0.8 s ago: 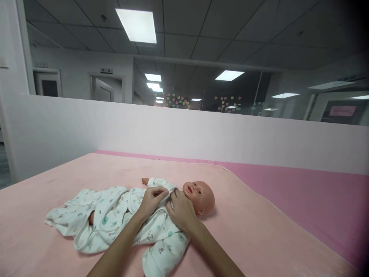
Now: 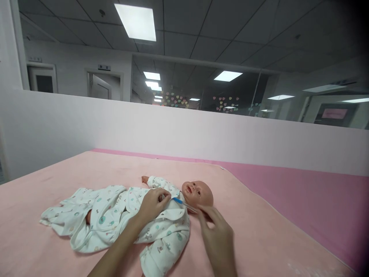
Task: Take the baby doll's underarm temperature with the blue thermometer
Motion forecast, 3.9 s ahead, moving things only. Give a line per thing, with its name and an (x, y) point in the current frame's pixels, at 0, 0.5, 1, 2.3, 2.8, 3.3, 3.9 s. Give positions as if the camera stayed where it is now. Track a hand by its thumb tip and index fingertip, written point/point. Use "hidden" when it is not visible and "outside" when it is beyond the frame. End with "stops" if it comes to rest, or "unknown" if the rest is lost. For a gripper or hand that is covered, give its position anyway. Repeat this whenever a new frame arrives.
blue-tipped thermometer: (188, 206) (202, 223) (219, 242) stops
right hand: (200, 211)/(196, 209) (201, 224)/(195, 215) (178, 202)/(172, 201) (176, 199)/(172, 199) stops

